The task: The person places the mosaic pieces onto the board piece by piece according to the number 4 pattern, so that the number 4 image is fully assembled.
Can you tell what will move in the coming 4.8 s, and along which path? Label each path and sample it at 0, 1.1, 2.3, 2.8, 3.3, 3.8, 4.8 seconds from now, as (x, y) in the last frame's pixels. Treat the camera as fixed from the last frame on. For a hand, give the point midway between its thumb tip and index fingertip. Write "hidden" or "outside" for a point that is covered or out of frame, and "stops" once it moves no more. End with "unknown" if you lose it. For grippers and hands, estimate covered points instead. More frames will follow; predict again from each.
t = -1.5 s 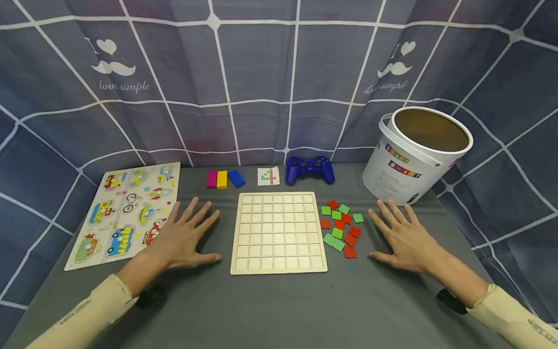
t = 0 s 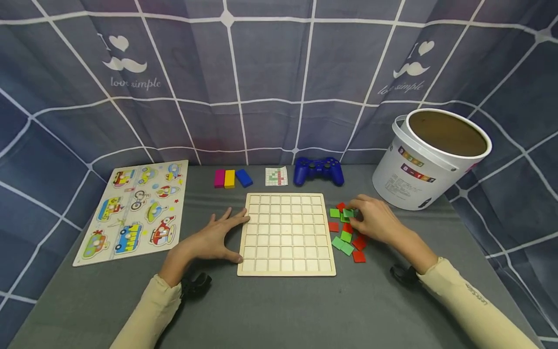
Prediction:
green square mosaic tile: (349, 213) (296, 200) stops
green square mosaic tile: hidden hidden hidden (354, 212) (345, 204) (310, 202) (285, 209)
right hand: (348, 217) (296, 202) (350, 213) (352, 214) (344, 208) (307, 205) (286, 214)

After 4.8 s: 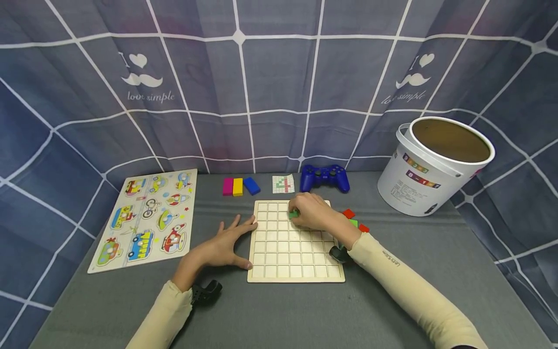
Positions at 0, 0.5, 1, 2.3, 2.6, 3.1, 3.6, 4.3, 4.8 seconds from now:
lime green square mosaic tile: (353, 243) (353, 243) (353, 243) (356, 245) (357, 244) (348, 233) (319, 228) (289, 224) (283, 224)
right hand: (294, 219) (301, 212) (343, 231) (353, 251) (355, 250) (345, 238) (316, 234) (289, 229) (283, 230)

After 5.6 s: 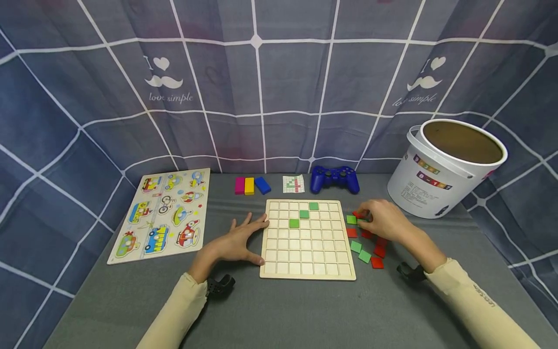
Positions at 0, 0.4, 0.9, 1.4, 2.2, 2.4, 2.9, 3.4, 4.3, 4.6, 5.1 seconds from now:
lime green square mosaic tile: (362, 223) (362, 222) (341, 221) (303, 229) (284, 233) stops
lime green square mosaic tile: (351, 219) (351, 219) (351, 219) (351, 219) (351, 219) (351, 219) (350, 220) (349, 218) (312, 228) (303, 232) (343, 211)
right hand: (357, 222) (360, 227) (338, 225) (300, 234) (280, 236) (299, 229) (347, 222) (346, 221) (308, 232) (302, 235) (339, 214)

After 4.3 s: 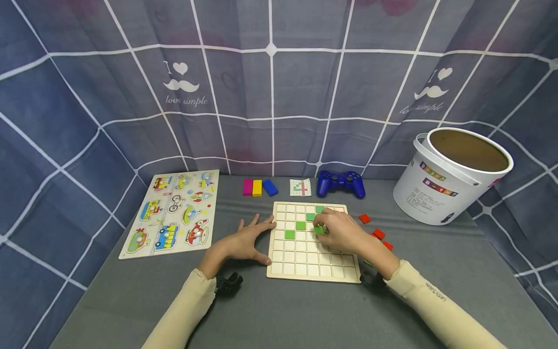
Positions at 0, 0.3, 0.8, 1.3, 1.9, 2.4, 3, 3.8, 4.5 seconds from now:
lime green square mosaic tile: (319, 230) (310, 233) (349, 214) (353, 218) stops
green square mosaic tile: (362, 250) (362, 250) (362, 250) (362, 250) (361, 248) (363, 247) (317, 244) (290, 243) (290, 244)
right hand: (316, 233) (309, 237) (346, 217) (361, 238) (359, 253) (363, 253) (313, 248) (285, 249) (347, 232)

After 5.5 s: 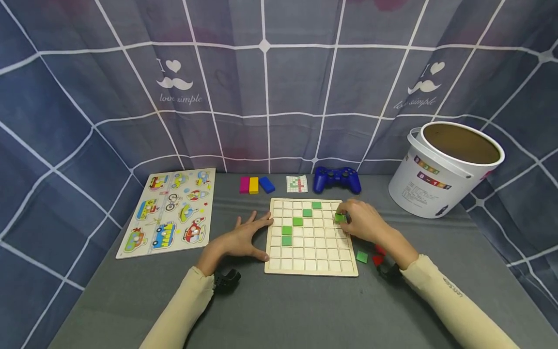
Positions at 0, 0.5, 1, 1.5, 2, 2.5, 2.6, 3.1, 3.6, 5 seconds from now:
lime green square mosaic tile: (339, 218) (306, 239) (297, 241) stops
green square mosaic tile: (362, 257) (362, 257) (362, 257) (362, 257) (360, 251) (324, 242) (318, 242) (309, 241) stops
red square mosaic tile: (361, 213) (361, 213) (361, 213) (361, 213) (361, 213) (361, 213) (361, 213) (361, 213) (359, 212) (323, 213)
right hand: (338, 221) (307, 242) (299, 245) (354, 249) (357, 256) (325, 248) (319, 246) (308, 242) (353, 214) (322, 217)

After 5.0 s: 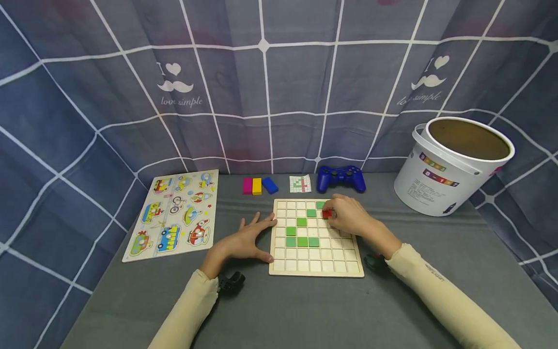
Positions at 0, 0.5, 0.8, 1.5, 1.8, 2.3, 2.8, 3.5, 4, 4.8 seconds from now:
red square mosaic tile: hidden hidden hidden (359, 225) (339, 223) (323, 223) stops
red square mosaic tile: (381, 227) (381, 227) (381, 227) (381, 227) (381, 227) (381, 227) (382, 226) (383, 226) (386, 224) (330, 231)
right hand: (326, 217) (321, 215) (339, 218) (359, 229) (341, 224) (325, 225) (332, 225) (378, 230) (383, 227) (329, 233)

